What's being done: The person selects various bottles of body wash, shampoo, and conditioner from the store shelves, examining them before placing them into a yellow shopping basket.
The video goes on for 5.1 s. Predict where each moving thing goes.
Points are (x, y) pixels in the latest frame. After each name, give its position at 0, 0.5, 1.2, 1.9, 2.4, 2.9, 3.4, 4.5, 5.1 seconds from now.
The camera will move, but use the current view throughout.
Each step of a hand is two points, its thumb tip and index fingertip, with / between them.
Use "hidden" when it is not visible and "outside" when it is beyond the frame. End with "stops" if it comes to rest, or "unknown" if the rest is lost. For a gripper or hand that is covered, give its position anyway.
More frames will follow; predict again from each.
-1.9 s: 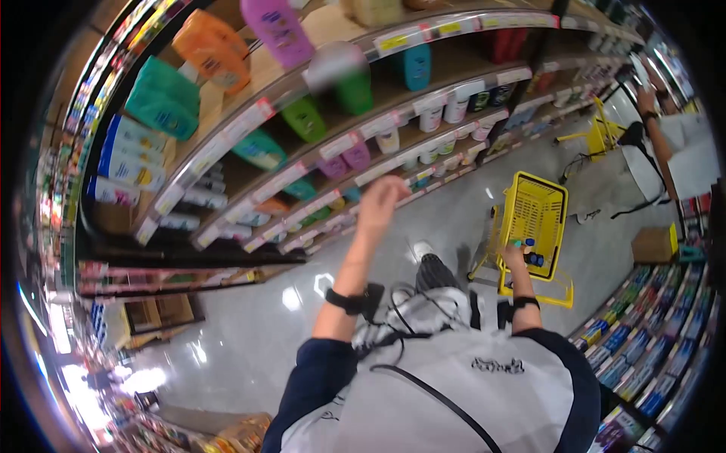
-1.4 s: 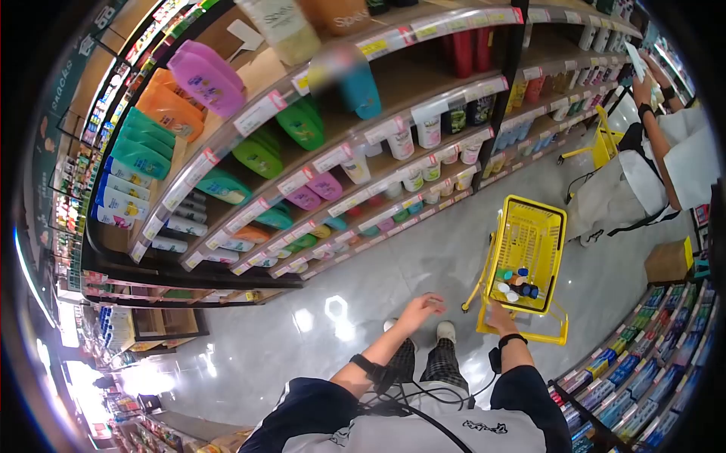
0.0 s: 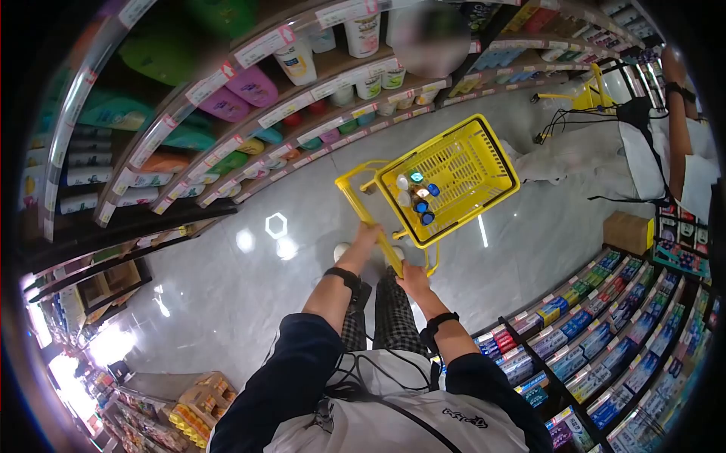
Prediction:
yellow shopping basket cart: (440, 187) (386, 184) (348, 200) (349, 187) stops
teal shampoo bottle: (416, 179) (416, 179) (416, 179) (329, 189) (294, 172) (45, 230) hidden hidden hidden
left hand: (381, 223)/(376, 222) (322, 239)/(311, 235) (284, 250)/(276, 250) (316, 227)/(315, 215) (267, 203)/(251, 173) (68, 298)/(59, 249) unknown
right hand: (394, 277)/(402, 265) (326, 277)/(339, 268) (282, 286)/(296, 278) (320, 189)/(325, 185) (310, 171)/(301, 156) unknown

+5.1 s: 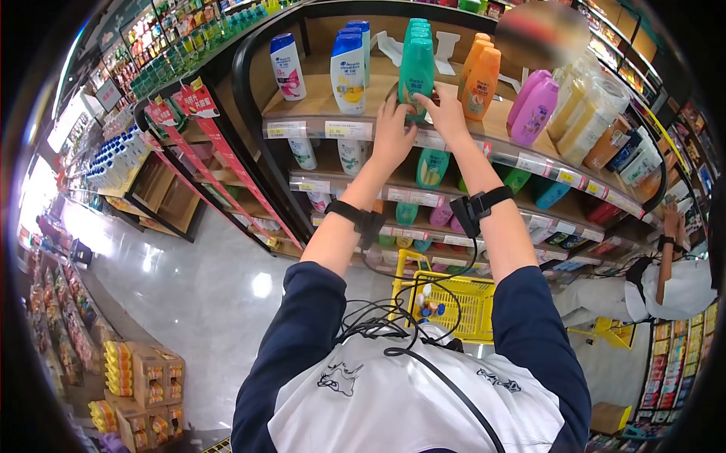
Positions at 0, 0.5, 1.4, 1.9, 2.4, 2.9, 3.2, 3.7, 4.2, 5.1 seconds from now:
white and pink Head & Shoulders bottle: (440, 309) (440, 309) (441, 307) (467, 290) (537, 267) (460, 217) (353, 164) (280, 73) (280, 74) (281, 79)
left hand: (411, 124)/(412, 111) (459, 216)/(463, 214) (430, 322)/(429, 315) (450, 298)/(444, 280) (508, 286)/(514, 251) (438, 245)/(432, 234) (331, 190)/(334, 174) (310, 124)/(276, 104) (317, 122)/(283, 105) (478, 239)/(481, 240)
right hand: (415, 96)/(424, 90) (517, 240)/(516, 233) (437, 310)/(439, 299) (478, 295)/(475, 287) (560, 258)/(554, 241) (465, 251)/(455, 213) (343, 196)/(353, 164) (280, 94)/(287, 75) (278, 94)/(286, 80) (478, 287)/(479, 287)

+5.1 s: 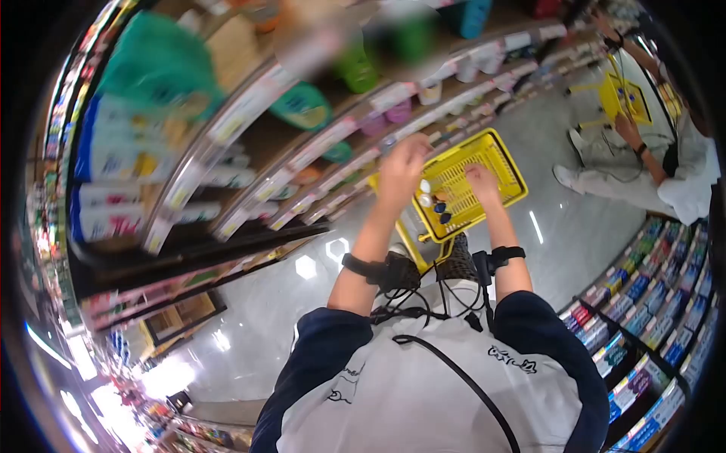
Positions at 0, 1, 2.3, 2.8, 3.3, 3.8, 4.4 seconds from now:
dark Clear bottle with green label: hidden (442, 208) outside (438, 387) (440, 280) (499, 242) (562, 186)
left hand: (420, 148)/(425, 144) (440, 228)/(440, 229) outside/(472, 404) (442, 353)/(482, 298) (442, 285)/(441, 245) (480, 257)/(475, 220) (546, 209)/(528, 186)
right hand: (467, 172)/(468, 169) (443, 222)/(443, 220) (463, 330)/(423, 259) (523, 314)/(471, 244) (470, 215)/(445, 200) (495, 202)/(497, 172) (554, 161)/(544, 149)

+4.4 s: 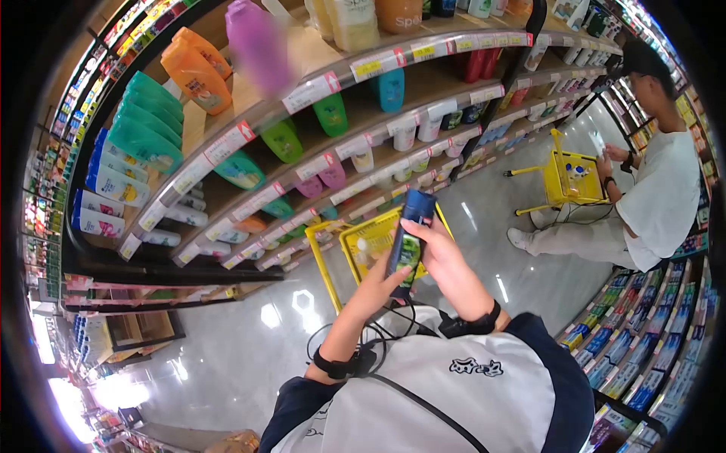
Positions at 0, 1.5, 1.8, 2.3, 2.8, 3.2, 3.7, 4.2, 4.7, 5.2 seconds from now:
dark Clear bottle with green label: (410, 243) (451, 425) (511, 312) (518, 121) outside outside outside stops
dark Clear bottle with blue label: (373, 266) (373, 266) (373, 266) (373, 266) (373, 266) (373, 266) (373, 266) (373, 266) (368, 266) (346, 249)
left hand: (408, 266)/(401, 245) (462, 437)/(440, 428) (515, 351)/(500, 323) (543, 172)/(515, 141) (538, 137)/(530, 107) (511, 152)/(500, 137) (417, 189)/(405, 178) (370, 270)/(368, 265) (375, 287)/(374, 286) (326, 267)/(327, 264)
right hand: (407, 222)/(407, 211) (471, 440)/(458, 422) (519, 337)/(509, 316) (526, 151)/(516, 125) outside (445, 7)/outside (427, 185)/(419, 184) (402, 268)/(397, 264) (371, 273)/(362, 270) (343, 236)/(332, 232)

